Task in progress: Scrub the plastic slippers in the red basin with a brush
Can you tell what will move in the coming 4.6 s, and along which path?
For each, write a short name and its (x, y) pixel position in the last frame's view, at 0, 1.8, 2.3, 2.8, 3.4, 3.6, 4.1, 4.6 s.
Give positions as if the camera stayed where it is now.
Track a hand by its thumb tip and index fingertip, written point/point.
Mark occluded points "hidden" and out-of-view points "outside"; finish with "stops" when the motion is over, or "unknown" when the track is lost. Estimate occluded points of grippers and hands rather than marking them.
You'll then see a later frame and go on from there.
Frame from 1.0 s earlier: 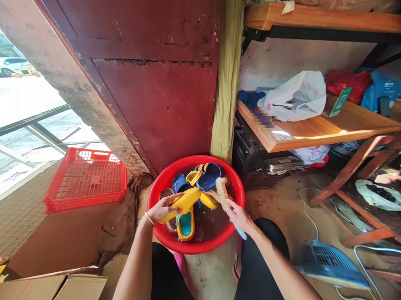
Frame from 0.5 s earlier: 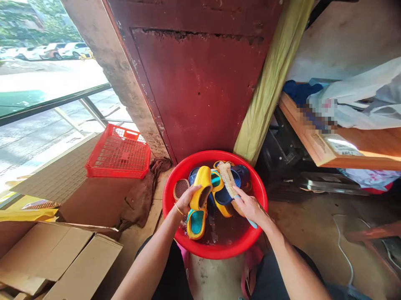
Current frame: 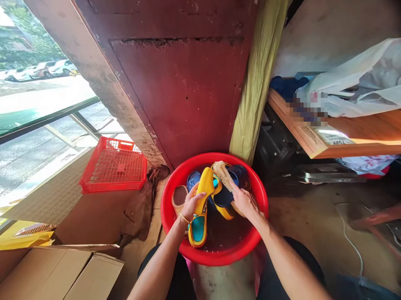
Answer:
scrub brush with light blue handle: (227, 179) (213, 215) (224, 193) (229, 175) (223, 189) (222, 190) (224, 191) (207, 199)
yellow plastic slipper: (204, 188) (198, 191) (201, 192) (213, 199) (218, 190) stops
left hand: (206, 193)/(203, 184) (195, 187)/(198, 188) (200, 185)/(204, 186) (206, 188)/(207, 182) (207, 190)/(202, 183) (208, 197)/(203, 186) (205, 222)/(199, 199) (191, 205)/(197, 192)
right hand: (234, 194)/(228, 182) (218, 222)/(209, 211) (231, 213)/(223, 200) (235, 196)/(232, 183) (232, 209)/(227, 193) (232, 211)/(227, 194) (233, 211)/(228, 194) (222, 218)/(216, 200)

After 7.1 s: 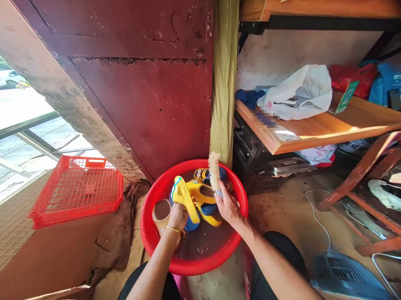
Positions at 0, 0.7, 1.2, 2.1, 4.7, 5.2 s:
scrub brush with light blue handle: (215, 175) (189, 195) (212, 177) (191, 207) (192, 225) (191, 227)
beige plastic sandal: (163, 214) (163, 214) (167, 227) hidden hidden (169, 201)
right hand: (216, 197)/(216, 181) (208, 210)/(202, 197) (216, 195)/(216, 182) (205, 224)/(198, 211) (206, 243)/(195, 228) (201, 241)/(189, 226)

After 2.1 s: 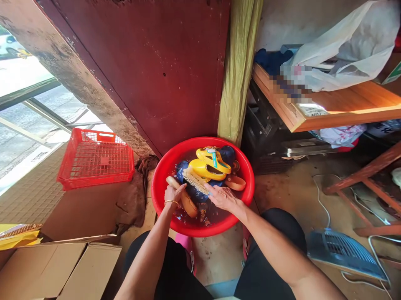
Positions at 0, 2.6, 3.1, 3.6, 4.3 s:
scrub brush with light blue handle: (198, 182) (199, 197) (198, 199) (233, 165) (224, 158)
right hand: (211, 197)/(205, 185) (212, 212)/(202, 199) (207, 211)/(196, 197) (233, 179)/(234, 171) (231, 172)/(230, 162)

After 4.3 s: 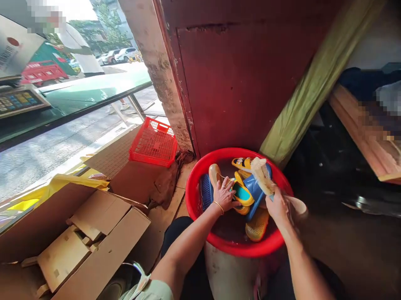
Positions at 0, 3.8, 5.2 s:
scrub brush with light blue handle: (264, 179) (274, 197) (264, 198)
yellow plastic slipper: (257, 225) (257, 225) (248, 229)
beige plastic sandal: (296, 208) (241, 186) (254, 188)
left hand: (240, 205)/(236, 194) (231, 185)/(224, 172) (244, 211)/(249, 206)
right hand: (269, 196)/(271, 185) (267, 208)/(277, 199) (256, 214)/(262, 202)

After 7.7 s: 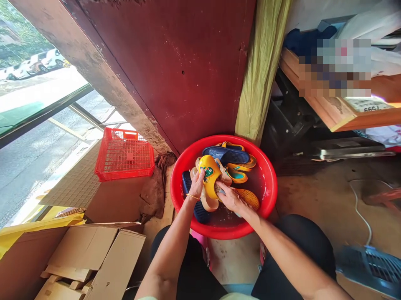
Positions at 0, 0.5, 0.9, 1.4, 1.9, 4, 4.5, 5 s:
scrub brush with light blue handle: (219, 190) (219, 198) (226, 183) (220, 198) (227, 178) (239, 185) (233, 191) (228, 197)
yellow plastic slipper: (210, 174) (202, 172) (219, 169) (203, 170) hidden hidden (192, 211) (181, 197)
left hand: (205, 169)/(208, 167) (191, 163)/(201, 163) (210, 165)/(213, 165) (194, 162)/(207, 165) unknown
right hand: (219, 193)/(212, 182) (229, 210)/(216, 199) (220, 189)/(214, 178) (230, 209)/(217, 197) (223, 192)/(216, 180) (246, 196)/(241, 186) (232, 199)/(229, 189) (237, 220)/(233, 207)

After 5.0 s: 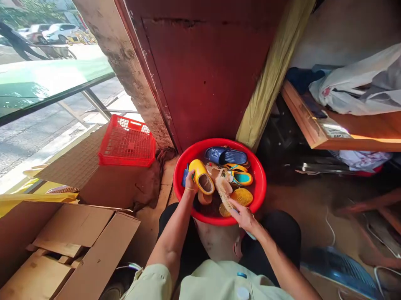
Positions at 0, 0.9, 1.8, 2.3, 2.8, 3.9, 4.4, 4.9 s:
scrub brush with light blue handle: (225, 193) (246, 198) (247, 200) (246, 201) (247, 199) (247, 199) (228, 190) (221, 187)
yellow plastic slipper: (202, 177) (223, 172) stops
navy blue slide slipper: (186, 177) (198, 187) (206, 190) (207, 176) (216, 175) (211, 178) stops
left hand: (194, 170)/(199, 171) (194, 181)/(187, 179) (200, 190)/(196, 175) (197, 175)/(196, 169) (215, 182)/(208, 178) (209, 188)/(203, 181) (207, 183)/(206, 177) (210, 181)/(208, 171)
right hand: (231, 212)/(228, 202) (245, 202)/(245, 195) (245, 201)/(245, 196) (245, 202)/(245, 195) (246, 202)/(246, 196) (246, 202)/(245, 195) (232, 209)/(230, 198) (216, 193)/(211, 183)

